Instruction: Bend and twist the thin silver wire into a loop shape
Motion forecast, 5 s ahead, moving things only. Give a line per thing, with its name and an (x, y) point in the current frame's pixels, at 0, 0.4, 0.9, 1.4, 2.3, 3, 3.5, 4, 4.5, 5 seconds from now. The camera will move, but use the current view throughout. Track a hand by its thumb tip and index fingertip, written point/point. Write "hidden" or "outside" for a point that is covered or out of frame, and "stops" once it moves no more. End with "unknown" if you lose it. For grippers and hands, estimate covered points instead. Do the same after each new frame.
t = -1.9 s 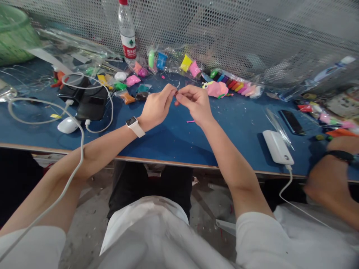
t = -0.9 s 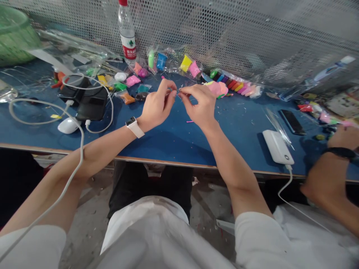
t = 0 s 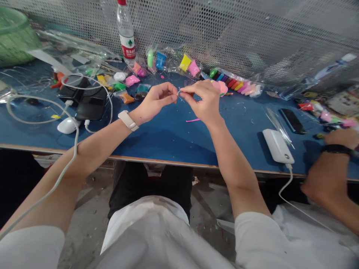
left hand: (182, 96)/(175, 98) (182, 96)/(174, 98) (179, 103)/(172, 105) (180, 105)/(172, 104) (182, 102)/(174, 100) (178, 96)/(171, 91) (177, 91)/(168, 95) (177, 90)/(176, 97) (174, 94)/(172, 99) (176, 89)/(172, 90)
right hand: (179, 94)/(179, 94) (178, 96)/(179, 96) (175, 100)/(175, 101) (178, 98)/(175, 102) (180, 95)/(177, 99) (180, 93)/(179, 96) (180, 95)/(177, 94) (182, 90)/(181, 91) (176, 91)/(175, 95) (178, 91)/(176, 94)

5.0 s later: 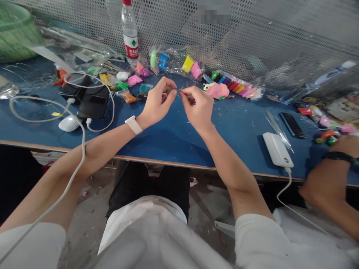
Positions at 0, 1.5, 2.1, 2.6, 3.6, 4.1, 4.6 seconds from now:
left hand: (179, 90)/(175, 91) (184, 97)/(174, 97) (182, 94)/(173, 96) (175, 95)/(173, 97) (182, 92)/(176, 104) (184, 95)/(178, 107) (168, 90)/(161, 99)
right hand: (181, 92)/(179, 95) (183, 94)/(176, 99) (181, 95)/(176, 99) (182, 97)/(175, 100) (183, 93)/(178, 96) (185, 95)/(178, 99) (185, 102)/(185, 103)

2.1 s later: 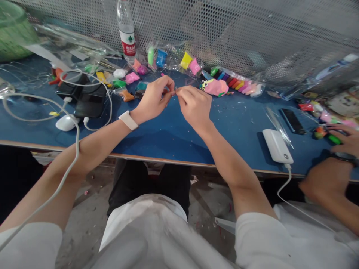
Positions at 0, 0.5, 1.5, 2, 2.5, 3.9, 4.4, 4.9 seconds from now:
thin silver wire loop: (175, 90) (175, 92) (176, 90) (177, 92) (169, 89) (181, 115) (180, 110) (177, 110)
left hand: (179, 90)/(171, 93) (172, 92)/(171, 95) (179, 89)/(173, 101) (182, 92)/(176, 105) (165, 88)/(158, 97) (175, 116)/(172, 123) (173, 114)/(171, 117) (171, 113)/(169, 117)
right hand: (178, 92)/(174, 97) (179, 94)/(173, 98) (180, 90)/(176, 93) (183, 92)/(176, 97) (184, 100)/(184, 100) (112, 172)/(82, 149) (72, 186)/(53, 218) (78, 122)/(74, 111)

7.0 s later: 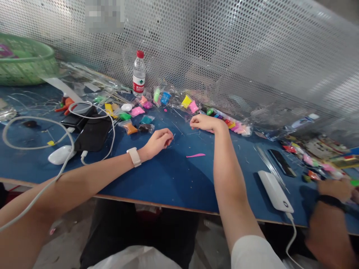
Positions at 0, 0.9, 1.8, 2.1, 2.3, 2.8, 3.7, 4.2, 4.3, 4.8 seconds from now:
thin silver wire loop: (173, 137) (175, 140) (176, 151) (180, 152) (180, 153) (181, 153) (182, 146) (180, 148) stops
straight silver wire: (187, 120) (192, 128) (190, 136) (191, 135) (192, 135) (192, 135) (188, 133) stops
left hand: (170, 137)/(171, 141) (171, 136)/(174, 140) (176, 139)/(177, 145) (178, 142)/(178, 148) (179, 144)/(178, 149) (178, 142)/(177, 141) (180, 149)/(178, 155) (177, 141)/(178, 146) stops
right hand: (190, 127)/(190, 128) (181, 138)/(183, 140) (182, 137)/(185, 139) (182, 136)/(185, 139) (182, 136)/(185, 139) (182, 137)/(184, 139) (184, 136)/(185, 138) (185, 139)/(190, 139) stops

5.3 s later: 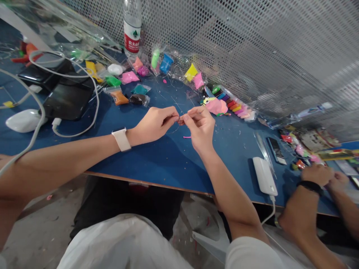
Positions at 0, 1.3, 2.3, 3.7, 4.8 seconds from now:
thin silver wire loop: (178, 126) (177, 125) (175, 131) (174, 131) (172, 132)
straight silver wire: hidden (189, 108) (191, 104) (194, 90) (174, 88)
left hand: (174, 118)/(175, 123) (176, 122)/(176, 124) (175, 122)/(178, 125) (185, 121)/(178, 125) (186, 113)/(173, 125)
right hand: (183, 113)/(189, 114) (179, 118)/(185, 119) (183, 114)/(181, 114) (182, 116)/(181, 118) (180, 120)/(179, 116)

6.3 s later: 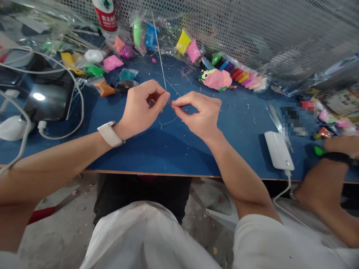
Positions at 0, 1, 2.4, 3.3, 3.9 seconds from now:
thin silver wire loop: (169, 117) (166, 124) (167, 118) (166, 121) (168, 116)
straight silver wire: (160, 57) (171, 57) (162, 78) (169, 68) (173, 58)
left hand: (173, 92)/(165, 104) (173, 94)/(162, 106) (178, 93)/(160, 108) (179, 96)/(163, 106) (180, 96)/(163, 106)
right hand: (174, 104)/(172, 108) (164, 104)/(171, 102) (170, 106)/(167, 110) (168, 108)/(174, 114) (167, 101)/(171, 108)

